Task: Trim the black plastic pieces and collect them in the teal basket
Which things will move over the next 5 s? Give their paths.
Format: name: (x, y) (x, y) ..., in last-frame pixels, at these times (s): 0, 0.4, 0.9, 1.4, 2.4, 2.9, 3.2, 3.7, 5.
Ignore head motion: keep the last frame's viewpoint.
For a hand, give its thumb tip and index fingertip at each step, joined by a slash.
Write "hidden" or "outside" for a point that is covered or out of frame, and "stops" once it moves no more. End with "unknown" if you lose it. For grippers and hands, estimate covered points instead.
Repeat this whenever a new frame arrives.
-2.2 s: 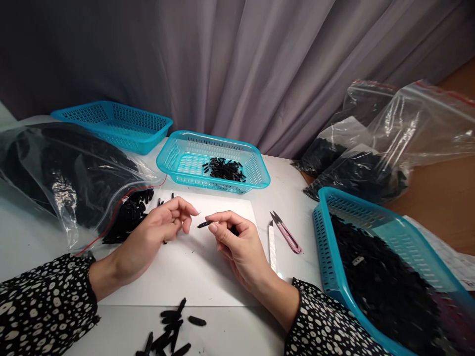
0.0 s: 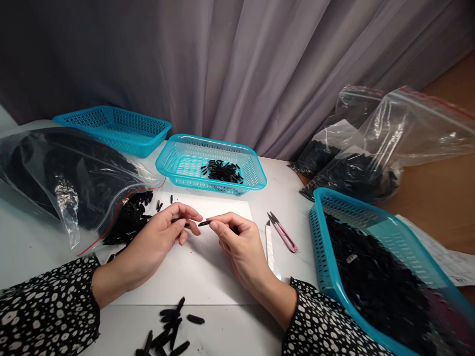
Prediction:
small black plastic piece: hidden hidden (191, 222) (195, 218) (202, 228) (204, 226) (206, 225) (207, 223) (203, 226)
left hand: (193, 218)/(199, 218) (200, 215)/(191, 232) (197, 209)/(191, 224) (198, 217)/(196, 214) (201, 227)/(193, 237) (200, 219)/(200, 217) (203, 219)/(194, 224) (200, 222)/(201, 221) (201, 226)/(200, 236)
right hand: (209, 221)/(208, 226) (211, 218)/(210, 226) (209, 222)/(207, 222) (209, 222)/(206, 220) (204, 224)/(204, 234) (208, 224)/(204, 221) (210, 222)/(205, 219) (210, 221)/(205, 217) (209, 232)/(207, 236)

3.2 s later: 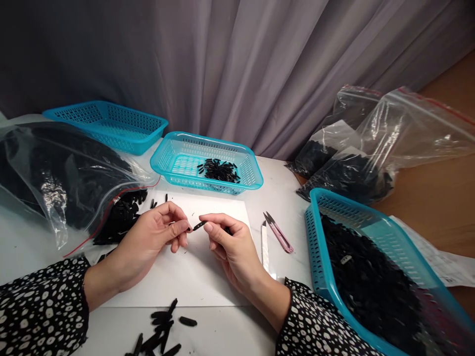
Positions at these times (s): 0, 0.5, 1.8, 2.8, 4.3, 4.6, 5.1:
left hand: (197, 219)/(187, 225) (193, 222)/(195, 222) (194, 227)/(194, 236) (189, 239)/(184, 253) (190, 218)/(187, 218) (192, 222)/(186, 219) (193, 224)/(192, 233)
right hand: (203, 222)/(199, 219) (203, 222)/(199, 218) (203, 232)/(201, 237) (201, 240)/(197, 251) (204, 219)/(196, 217) (204, 219)/(195, 217) (200, 222)/(192, 224)

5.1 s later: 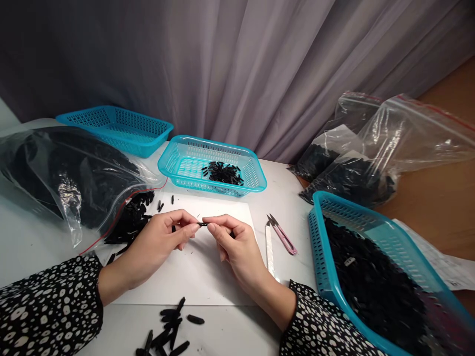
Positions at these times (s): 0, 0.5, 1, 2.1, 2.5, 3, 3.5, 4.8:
small black plastic piece: hidden hidden hidden (199, 228) (202, 225) (207, 223) (209, 223) hidden
small black plastic piece: hidden hidden hidden hidden hidden (186, 217) (191, 220) (202, 227)
left hand: (201, 224)/(199, 232) (203, 224)/(201, 233) (200, 226)/(193, 236) (200, 223)/(194, 224) (189, 216)/(193, 211) (204, 217)/(190, 212) (202, 218)/(197, 219) (201, 226)/(198, 232)
right hand: (207, 222)/(200, 224) (210, 219)/(202, 221) (210, 222)/(205, 225) (202, 234)/(203, 229) (209, 227)/(207, 228) (214, 218)/(217, 231) (215, 218)/(218, 231) (207, 224)/(207, 234)

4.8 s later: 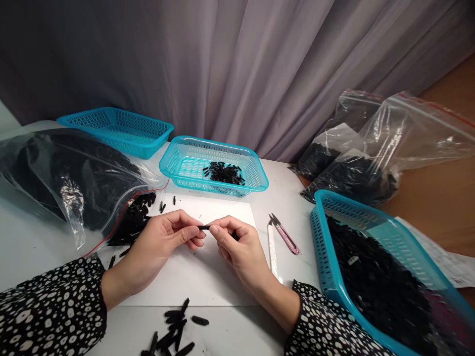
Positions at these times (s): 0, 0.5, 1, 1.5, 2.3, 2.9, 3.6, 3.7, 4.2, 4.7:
small black plastic piece: (204, 227) (204, 227) (204, 228) (208, 220) (204, 232) (179, 292) (177, 300) stops
handful of black plastic pieces: hidden hidden hidden hidden hidden (163, 203) (176, 219) (174, 220) (180, 231) (176, 231)
left hand: (204, 226)/(201, 233) (204, 227)/(201, 230) (206, 236)/(201, 230) (157, 215)/(167, 221) (129, 209)/(145, 205) (174, 204)/(170, 208) (186, 211)/(186, 206) (184, 210)/(186, 205) (210, 229)/(208, 228) (208, 229)/(199, 232)
right hand: (210, 224)/(210, 235) (210, 227)/(207, 227) (209, 228)/(206, 227) (214, 222)/(212, 221) (216, 248)/(213, 237) (183, 303)/(182, 303) (206, 239)/(201, 238) (206, 238)/(200, 240) (209, 228)/(209, 237) (219, 226)/(213, 228)

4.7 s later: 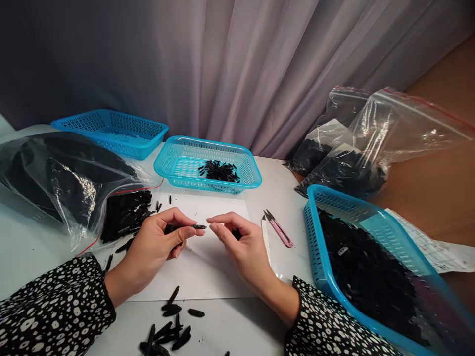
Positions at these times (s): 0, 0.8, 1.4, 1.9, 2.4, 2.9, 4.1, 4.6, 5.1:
handful of black plastic pieces: (170, 229) (179, 240) (175, 226) (173, 228) (175, 237) (178, 233) (177, 238) (176, 229) (177, 232)
small black plastic piece: hidden hidden (195, 232) (200, 230) (206, 227) (204, 227) hidden hidden hidden
left hand: (202, 226)/(193, 229) (198, 223)/(200, 227) (203, 222)/(197, 226) (200, 217)/(195, 224) (194, 211)/(196, 224) (201, 224)/(201, 235) (193, 212)/(195, 231) (202, 225)/(203, 226) (202, 229)/(203, 232)
right hand: (212, 223)/(206, 226) (213, 222)/(213, 234) (216, 216)/(225, 236) (207, 232)/(200, 232) (210, 225)/(206, 224) (209, 227)/(206, 225) (213, 220)/(214, 234) (213, 219)/(215, 233) (210, 223)/(212, 237)

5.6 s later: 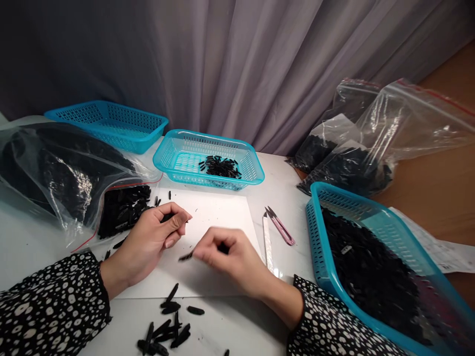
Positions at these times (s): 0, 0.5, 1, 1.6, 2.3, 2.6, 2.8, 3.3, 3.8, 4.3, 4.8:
handful of black plastic pieces: (168, 217) (175, 227) (173, 228) (173, 233) (176, 230) (177, 233) (178, 233) (171, 227) stops
left hand: (194, 209)/(189, 222) (199, 220)/(199, 216) (188, 204)/(185, 226) (196, 213)/(196, 213) (202, 222)/(201, 231) (201, 226)/(197, 238) (204, 224)/(197, 238) (192, 218)/(189, 229) (193, 223)/(192, 234) (191, 221)/(191, 226) (193, 220)/(199, 220)
right hand: (191, 249)/(197, 263) (199, 231)/(201, 227) (206, 229)/(203, 232) (207, 232)/(203, 230) (210, 226)/(208, 226) (206, 234)/(198, 234) (207, 234)/(218, 245) (214, 221)/(209, 221) (216, 223)/(216, 232) (209, 222)/(208, 226) (208, 222)/(203, 227)

